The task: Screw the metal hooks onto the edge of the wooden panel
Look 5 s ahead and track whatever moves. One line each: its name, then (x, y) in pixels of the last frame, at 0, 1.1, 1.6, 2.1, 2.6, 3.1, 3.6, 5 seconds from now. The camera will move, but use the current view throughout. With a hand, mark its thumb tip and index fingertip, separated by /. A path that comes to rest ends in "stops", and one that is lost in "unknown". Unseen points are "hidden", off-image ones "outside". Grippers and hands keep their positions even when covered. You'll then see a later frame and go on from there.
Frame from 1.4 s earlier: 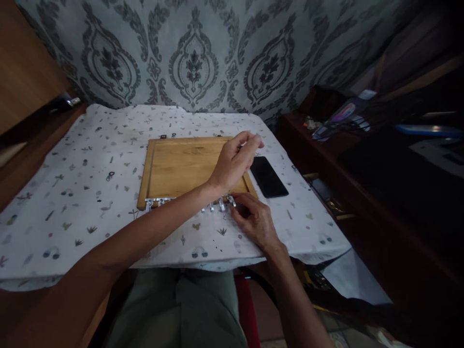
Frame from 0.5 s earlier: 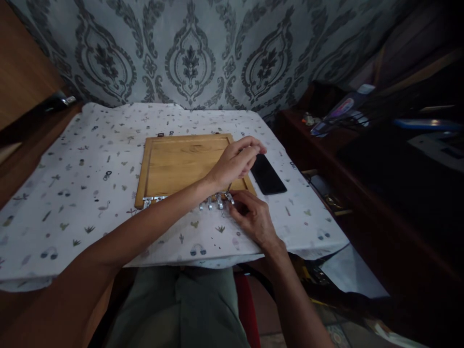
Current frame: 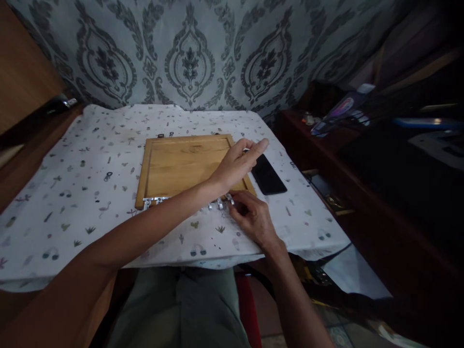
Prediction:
yellow-handled screwdriver: (240, 164) (244, 179) (241, 166) (242, 170) (242, 167) (245, 164) (237, 176) (237, 175)
left hand: (268, 138)/(256, 155) (285, 152)/(272, 170) (263, 148)/(261, 155) (267, 158)/(270, 161) (277, 147)/(265, 161) (284, 147)/(264, 164) (273, 137)/(262, 168) (261, 148)/(263, 158)

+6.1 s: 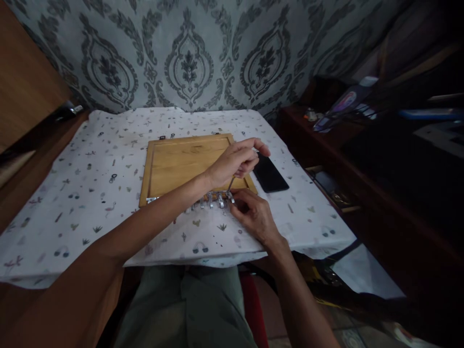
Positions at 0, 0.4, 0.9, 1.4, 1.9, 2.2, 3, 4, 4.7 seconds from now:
yellow-handled screwdriver: (236, 174) (238, 175) (240, 171) (236, 174) (239, 167) (237, 175) (239, 167) (242, 173) (243, 167)
left hand: (256, 155)/(265, 156) (262, 163)/(272, 166) (265, 150)/(266, 158) (259, 155)/(265, 159) (265, 145)/(260, 158) (268, 144)/(264, 158) (263, 144)/(256, 155) (269, 146)/(266, 159) (272, 146)/(272, 154)

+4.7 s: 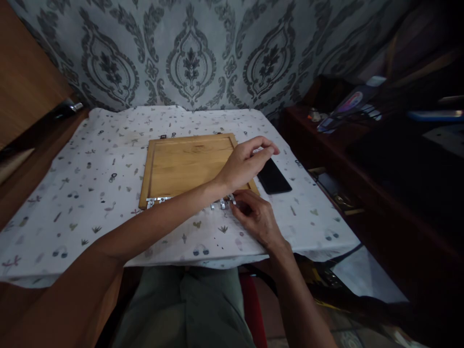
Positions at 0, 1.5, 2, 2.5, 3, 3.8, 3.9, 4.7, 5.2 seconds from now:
left hand: (276, 147)/(276, 155) (273, 139)/(269, 154) (272, 136)/(270, 152) (269, 133)/(268, 150) (267, 138)/(268, 153) (283, 141)/(279, 162) (284, 141)/(280, 161) (271, 143)/(271, 158) (264, 144)/(263, 152)

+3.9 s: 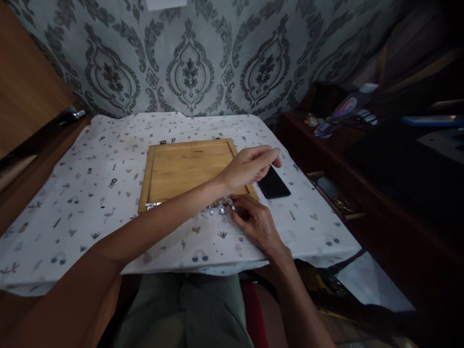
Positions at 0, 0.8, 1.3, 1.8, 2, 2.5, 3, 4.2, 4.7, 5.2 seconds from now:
left hand: (281, 147)/(277, 167) (267, 149)/(268, 164) (261, 150)/(260, 158) (259, 155)/(265, 156) (260, 148)/(260, 157) (278, 145)/(268, 161) (270, 146)/(266, 161) (264, 139)/(264, 159) (264, 141)/(262, 160) (269, 144)/(267, 162)

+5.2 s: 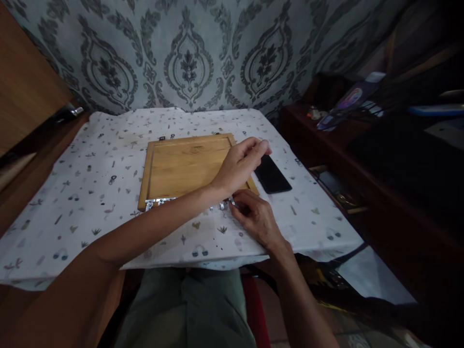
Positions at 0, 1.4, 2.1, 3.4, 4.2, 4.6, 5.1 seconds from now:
yellow-handled screwdriver: (241, 166) (242, 166) (242, 166) (240, 166) (241, 168) (239, 176) (241, 175)
left hand: (270, 136)/(267, 155) (270, 134)/(264, 156) (269, 137)/(267, 156) (265, 131)/(263, 155) (268, 135)/(266, 155) (277, 148)/(276, 163) (282, 154)/(278, 165)

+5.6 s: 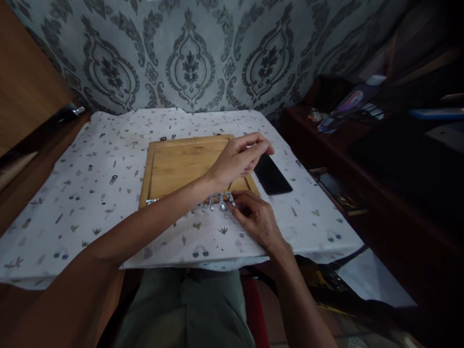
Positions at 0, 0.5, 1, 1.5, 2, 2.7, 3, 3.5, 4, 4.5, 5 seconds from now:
yellow-handled screwdriver: (239, 172) (241, 171) (236, 170) (238, 168) (241, 172) (258, 174) (257, 176) (260, 178) (263, 178) (255, 168) (241, 171)
left hand: (272, 139)/(269, 154) (272, 147)/(269, 161) (263, 143)/(262, 158) (263, 139)/(261, 154) (269, 130)/(261, 149) (284, 142)/(270, 159) (284, 146)/(272, 161) (298, 146)/(280, 162) (298, 147)/(282, 162) (287, 128)/(271, 147) (269, 125)/(266, 147)
right hand: (230, 205)/(233, 210) (232, 205)/(235, 210) (234, 205)/(237, 211) (242, 199)/(243, 208) (249, 169)/(240, 172) (248, 177)/(236, 173) (246, 178)/(235, 175) (248, 175)/(237, 181) (241, 176)/(232, 182) (240, 176)/(229, 179) (231, 183)/(233, 158)

